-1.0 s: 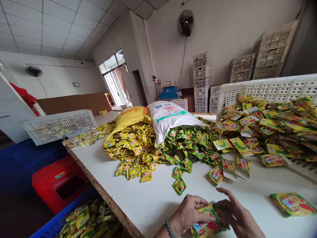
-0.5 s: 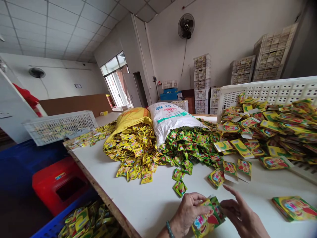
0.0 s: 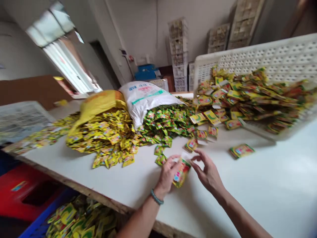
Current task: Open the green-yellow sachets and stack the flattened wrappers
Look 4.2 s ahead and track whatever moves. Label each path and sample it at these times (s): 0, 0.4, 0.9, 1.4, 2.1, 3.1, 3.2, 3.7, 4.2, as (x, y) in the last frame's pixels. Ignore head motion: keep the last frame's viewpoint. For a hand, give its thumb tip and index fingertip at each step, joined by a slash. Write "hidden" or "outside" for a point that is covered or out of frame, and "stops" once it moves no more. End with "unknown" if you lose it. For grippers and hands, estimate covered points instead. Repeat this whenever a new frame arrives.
yellow-green Twins candy box: (181, 172) (181, 176) (181, 177) (183, 177) (181, 177) (78, 220) hidden hidden hidden
yellow-green Twins candy box: (242, 151) (242, 151) (242, 151) (242, 151) (242, 151) (240, 149) (223, 150) (181, 179) (183, 176)
green sachet: (161, 160) (161, 160) (161, 160) (161, 160) (161, 160) (161, 160) (161, 160) (169, 164) (192, 163)
left hand: (183, 161)/(180, 158) (188, 169)/(183, 161) (186, 169)/(179, 160) (188, 171)/(184, 162) (184, 168)/(184, 159) (114, 177)/(114, 175) (126, 169)/(126, 168) (168, 160)/(165, 162) (147, 159)/(145, 152)
right hand: (191, 162)/(191, 153) (187, 164)/(188, 169) (187, 165)/(185, 168) (189, 167)/(186, 168) (189, 169)/(183, 167) (220, 150)/(223, 147) (209, 155)/(211, 152) (179, 167)/(180, 163) (191, 159)/(192, 161)

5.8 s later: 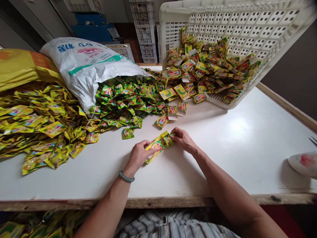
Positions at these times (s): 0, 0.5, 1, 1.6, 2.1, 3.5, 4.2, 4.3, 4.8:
yellow-green Twins candy box: (154, 148) (157, 149) (155, 148) (152, 146) (154, 147) (155, 151) (151, 152) (151, 151) (40, 226)
left hand: (160, 149)/(153, 147) (159, 147)/(157, 141) (158, 142)/(155, 139) (156, 139)/(154, 136) (158, 141)/(154, 132) (158, 141)/(155, 137) (153, 140)/(152, 135) (154, 140)/(151, 135) (68, 189)/(72, 180)
right hand: (169, 136)/(172, 136) (167, 137)/(169, 138) (164, 135)/(165, 138) (157, 140)/(157, 142) (160, 138)/(160, 136) (160, 141)/(160, 143) (158, 141)/(153, 142) (157, 140)/(152, 139) (157, 145)/(154, 143)

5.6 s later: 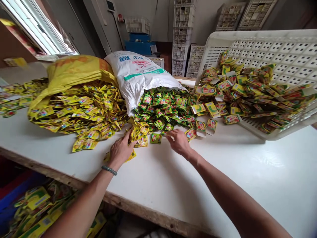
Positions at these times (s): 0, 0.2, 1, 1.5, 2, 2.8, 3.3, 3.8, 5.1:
yellow-green Twins candy box: (190, 134) (190, 134) (190, 134) (190, 134) (190, 134) (192, 133) (195, 151) (197, 154) (200, 163)
green sachet: (156, 139) (159, 141) (193, 152) stops
green sachet: hidden hidden (206, 149) (214, 151) (206, 152) (218, 147) (223, 148) (217, 150) (212, 152)
yellow sachet: hidden hidden (178, 142) (181, 139) (203, 150) (217, 145) (221, 145) (215, 147) hidden
bunch of yellow sachets: (128, 147) (132, 147) (140, 150) (140, 147) stops
left hand: (135, 140)/(130, 130) (139, 146)/(140, 134) (154, 137)/(147, 125) (180, 142)/(181, 140) (203, 155)/(195, 147) (197, 140)/(192, 131) (200, 156)/(196, 148) (199, 146)/(197, 146) (209, 165)/(204, 157)
right hand: (166, 137)/(164, 137) (156, 147)/(155, 142) (205, 149)/(203, 148) (216, 149)/(213, 152) (207, 150)/(209, 155) (218, 144)/(216, 145) (224, 145)/(219, 143) (219, 148)/(214, 145) (210, 151)/(213, 152)

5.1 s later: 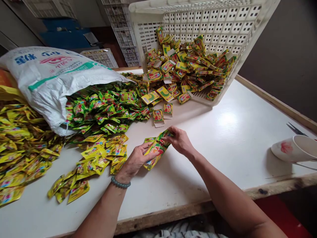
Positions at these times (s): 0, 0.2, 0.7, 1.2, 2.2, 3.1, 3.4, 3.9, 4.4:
yellow-green Twins candy box: (154, 154) (153, 155) (151, 153) (149, 148) (150, 157) (142, 159) (158, 189) stops
yellow sachet: hidden hidden hidden hidden hidden hidden (115, 141) (118, 140) (139, 145)
left hand: (161, 153)/(160, 146) (160, 152)/(159, 145) (157, 148)/(156, 142) (148, 139)/(144, 133) (153, 145)/(150, 140) (146, 143)/(142, 137) (155, 163)/(156, 157) (122, 145)/(126, 139) (144, 142)/(138, 140)
right hand: (163, 138)/(166, 137) (160, 141)/(161, 141) (158, 139)/(157, 140) (155, 139)/(154, 138) (155, 145)/(158, 146) (149, 147)/(144, 141) (157, 139)/(152, 133) (155, 146)/(150, 142) (150, 141)/(154, 138)

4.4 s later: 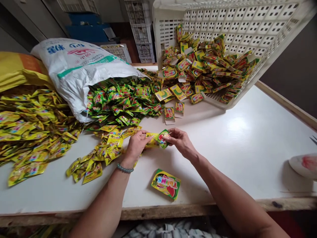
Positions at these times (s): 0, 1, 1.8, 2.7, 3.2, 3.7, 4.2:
yellow-green Twins candy box: (169, 114) (169, 114) (171, 123) (162, 151) (159, 151) (159, 150) (156, 144)
green sachet: (163, 139) (172, 134) hidden (171, 136) (168, 136) hidden hidden
yellow sachet: (152, 139) (166, 132) hidden hidden hidden hidden hidden
left hand: (156, 137)/(149, 134) (167, 134)/(162, 129) (174, 131)/(172, 123) (169, 149)/(168, 141) (167, 147)/(165, 141) (167, 145)/(164, 138) (159, 137)/(150, 130)
right hand: (163, 137)/(165, 134) (169, 133)/(171, 134) unknown

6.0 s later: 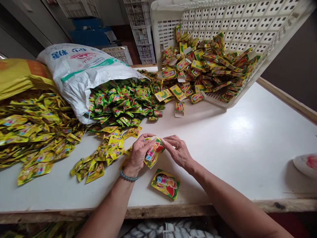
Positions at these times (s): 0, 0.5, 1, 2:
yellow-green Twins candy box: (154, 153) (154, 157) (166, 180) (166, 180)
yellow sachet: hidden (130, 150) (145, 144) hidden
left hand: (157, 141)/(152, 136) (158, 143)/(153, 137) (146, 144)/(144, 135) unknown
right hand: (160, 145)/(155, 143) (160, 145)/(156, 146) (165, 137)/(164, 137) (158, 129)/(159, 131)

